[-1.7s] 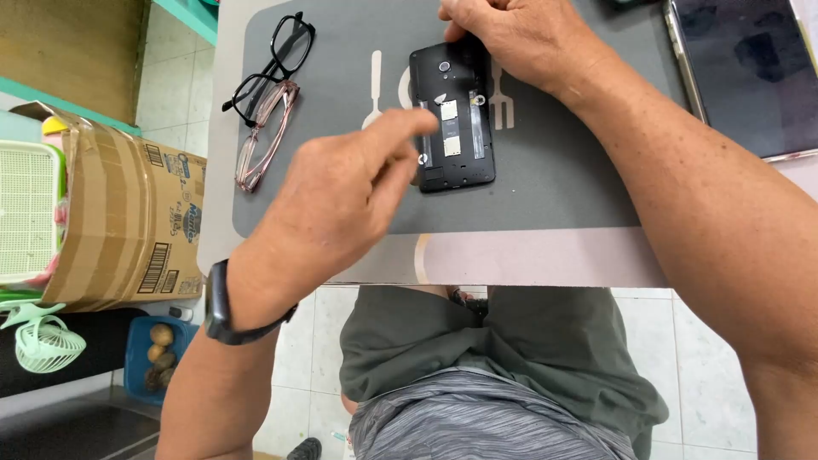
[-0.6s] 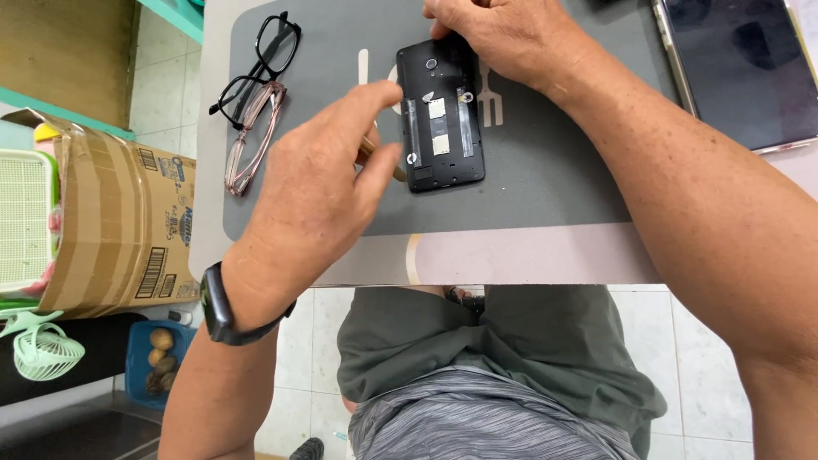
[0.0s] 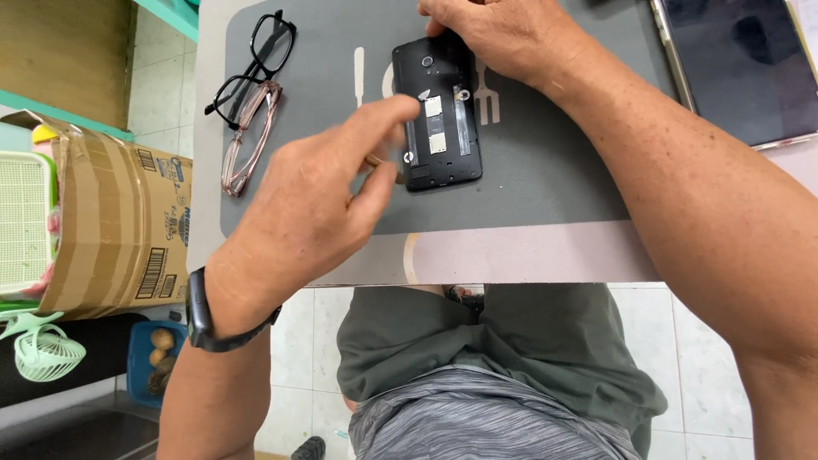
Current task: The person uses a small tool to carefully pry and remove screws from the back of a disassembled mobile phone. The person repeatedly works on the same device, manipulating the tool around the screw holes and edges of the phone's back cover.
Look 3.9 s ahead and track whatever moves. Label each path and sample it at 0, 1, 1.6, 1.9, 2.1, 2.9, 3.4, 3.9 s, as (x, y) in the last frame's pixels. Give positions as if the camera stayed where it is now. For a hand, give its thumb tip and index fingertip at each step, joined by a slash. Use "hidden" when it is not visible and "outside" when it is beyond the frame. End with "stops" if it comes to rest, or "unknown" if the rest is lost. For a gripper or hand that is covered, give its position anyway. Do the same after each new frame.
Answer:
brass precision screwdriver: (378, 164) (370, 155) hidden hidden hidden (437, 129) (451, 24) (418, 115)
black phone with back cover removed: (436, 114) (436, 114) (436, 114) (436, 114) (436, 114) (436, 114) (418, 82) (440, 86)
left hand: (375, 164)/(408, 117) (397, 134)/(391, 90) (383, 138)/(378, 102) (384, 134)/(382, 71) (390, 143)/(386, 52) (378, 58)/(380, 28) (445, 129)/(433, 42) (448, 54)/(425, 21)
right hand: (429, 7)/(437, 43) (428, 5)/(437, 43) outside/(451, 33) (437, 121)/(451, 111) (403, 150)/(406, 121) (420, 110)/(413, 48) outside (420, 71)/(409, 93)

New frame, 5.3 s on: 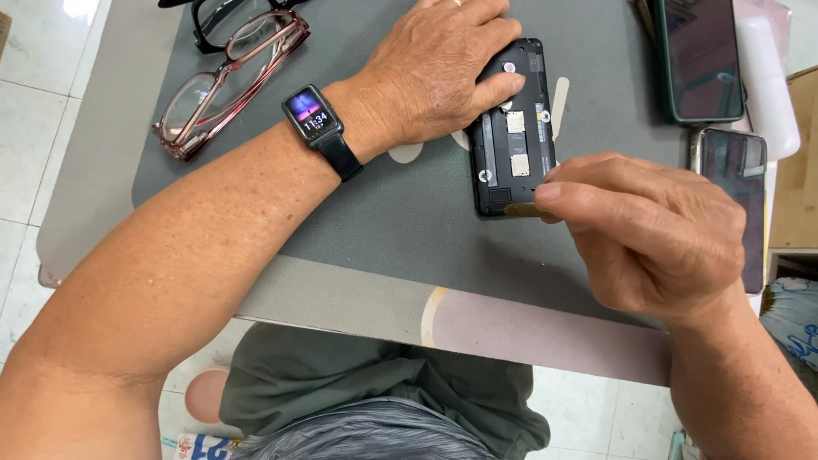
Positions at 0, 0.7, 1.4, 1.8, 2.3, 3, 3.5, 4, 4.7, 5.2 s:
brass precision screwdriver: (543, 210) (539, 208) (514, 203) (532, 190) (572, 150) (542, 119) (535, 119) (520, 106) (519, 96) (504, 90)
left hand: (522, 77)/(503, 48) (520, 77)/(501, 50) (515, 52)/(477, 64) (495, 19)/(464, 64) (492, 49)/(459, 65) (500, 64)/(488, 69) (501, 65)/(491, 68) (498, 64)/(495, 69) (497, 64)/(483, 72) (487, 57)/(488, 72)
right hand: (581, 182)/(544, 196) (584, 184)/(541, 194) (532, 183)/(507, 196) (533, 166)/(520, 146) (589, 117)/(577, 99) (563, 94)/(551, 68) (555, 93)/(536, 68) (549, 75)/(511, 48) (541, 74)/(502, 29) (514, 39)/(485, 19)

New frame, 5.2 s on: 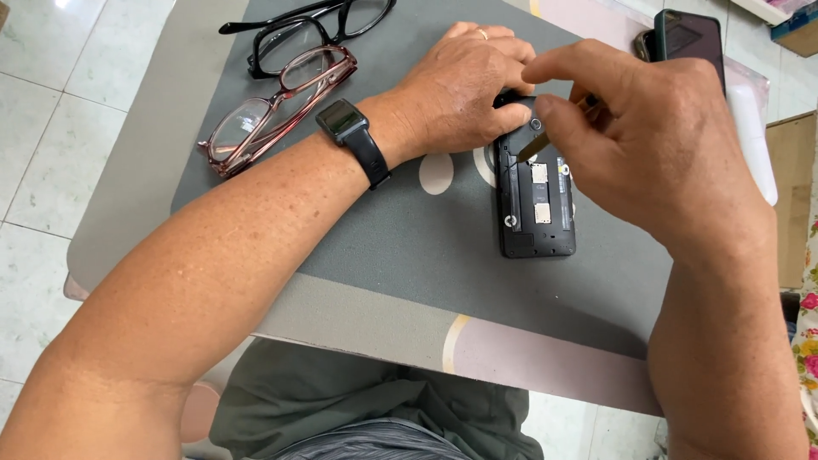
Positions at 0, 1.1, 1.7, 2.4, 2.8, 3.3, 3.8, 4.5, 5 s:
brass precision screwdriver: (544, 141) (549, 149) (556, 150) (562, 153) (555, 156) (549, 157) (577, 145) (561, 154) (568, 170)
black phone with back cover removed: (534, 176) (534, 178) (536, 178) (536, 180) (537, 178) (535, 178) (535, 182) (537, 182) (540, 200)
left hand: (518, 104)/(515, 116) (528, 111)/(515, 112) (532, 118)/(502, 94) (529, 113)/(513, 88) (517, 102)/(511, 95) (514, 99)/(511, 94) (514, 100)/(509, 100) (513, 98)/(502, 103) (518, 121)/(520, 122)
right hand: (558, 98)/(533, 78) (551, 98)/(556, 96) (583, 121)/(560, 78) (587, 133)/(548, 92) (566, 130)/(549, 84) (566, 133)/(546, 79) (554, 132)/(539, 85) (573, 139)/(542, 87) (576, 159)/(542, 111)

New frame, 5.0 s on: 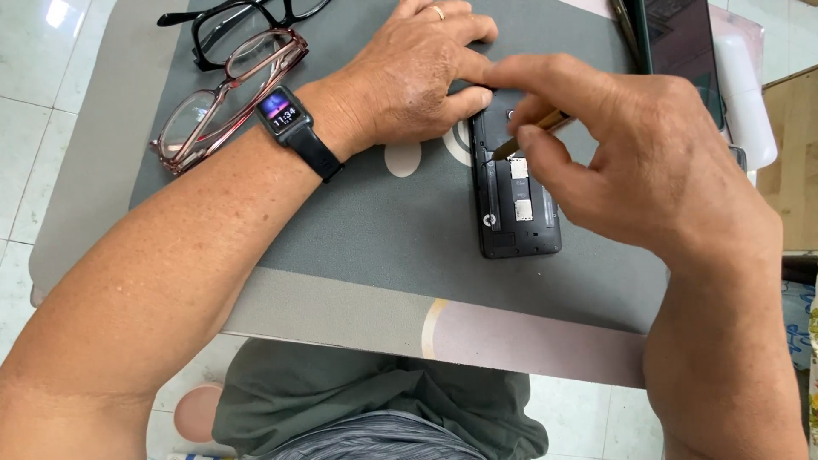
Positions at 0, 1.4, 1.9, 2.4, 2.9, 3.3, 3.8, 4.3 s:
black phone with back cover removed: (515, 174) (516, 178) (514, 176) (513, 176) (516, 180) (508, 190) (500, 199) (500, 198)
left hand: (483, 92)/(488, 94) (479, 92)/(478, 108) (480, 88)/(492, 97) (482, 89)/(487, 102) (480, 91)/(496, 84) (487, 100)/(488, 96) (469, 98)/(497, 61) (477, 79)/(494, 62)
right hand: (534, 125)/(491, 75) (542, 130)/(490, 95) (528, 112)/(506, 70) (526, 98)/(517, 82) (534, 104)/(494, 75) (566, 143)/(482, 82) (543, 111)/(515, 72) (563, 112)/(510, 63)

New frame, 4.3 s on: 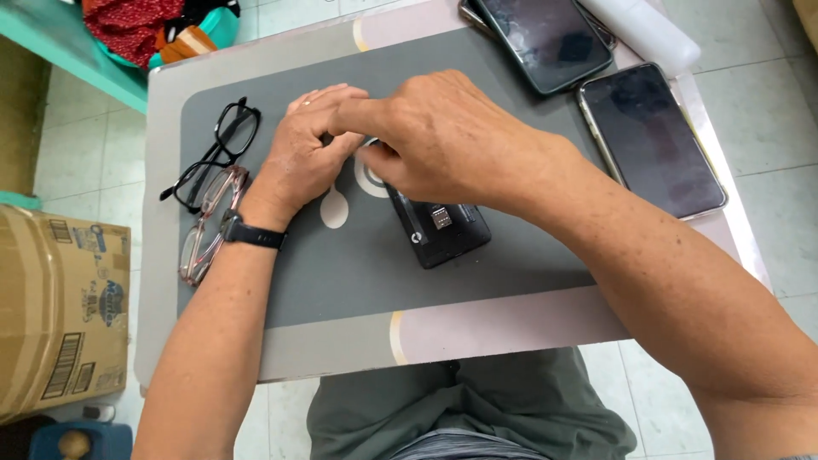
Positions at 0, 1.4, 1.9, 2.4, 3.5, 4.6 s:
brass precision screwdriver: hidden (377, 173) (372, 175) (372, 170) (362, 172) (356, 175)
black phone with back cover removed: (433, 208) (431, 190) (430, 189) (430, 188) (432, 189) (426, 191)
left hand: (363, 132)/(373, 112) (366, 148)/(378, 144) (365, 149)/(376, 146) (367, 150)/(376, 147) (374, 155)/(379, 143) (368, 155)/(372, 150)
right hand: (383, 140)/(323, 130) (364, 155)/(337, 138) (361, 160)/(328, 139) (369, 136)/(327, 129) (361, 146)/(309, 131) (347, 151)/(307, 146)

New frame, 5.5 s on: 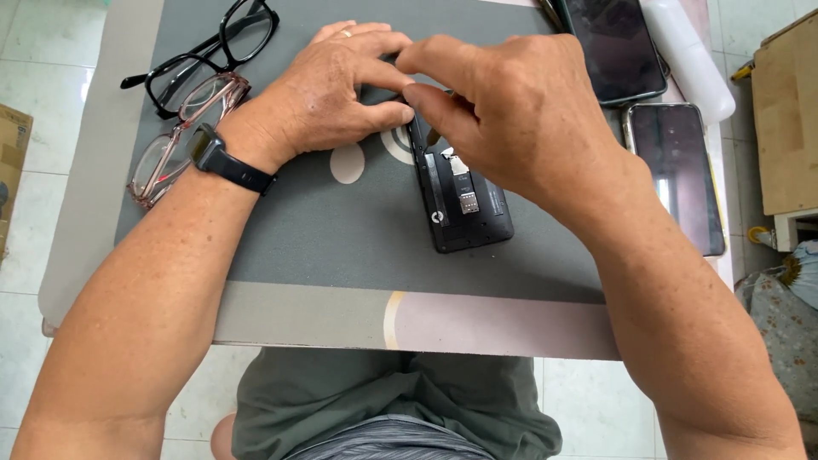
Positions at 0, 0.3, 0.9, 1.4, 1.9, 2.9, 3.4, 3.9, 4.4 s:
brass precision screwdriver: (436, 132) (443, 107) (440, 125) (439, 121) (438, 128) (436, 133) (437, 133) (424, 132) (437, 120)
left hand: (404, 110)/(419, 105) (411, 110)/(415, 104) (408, 113)/(426, 103) (405, 115)/(422, 100) (406, 114)/(426, 86) (408, 112)/(416, 103) (408, 112)/(420, 107) (405, 113)/(426, 92) (415, 112)/(415, 106)
right hand: (428, 79)/(414, 72) (425, 101)/(377, 65) (455, 104)/(392, 61) (463, 108)/(380, 69) (449, 108)/(380, 67) (443, 104)/(386, 84) (435, 87)/(408, 74) (439, 102)/(371, 65) (435, 86)/(403, 56)

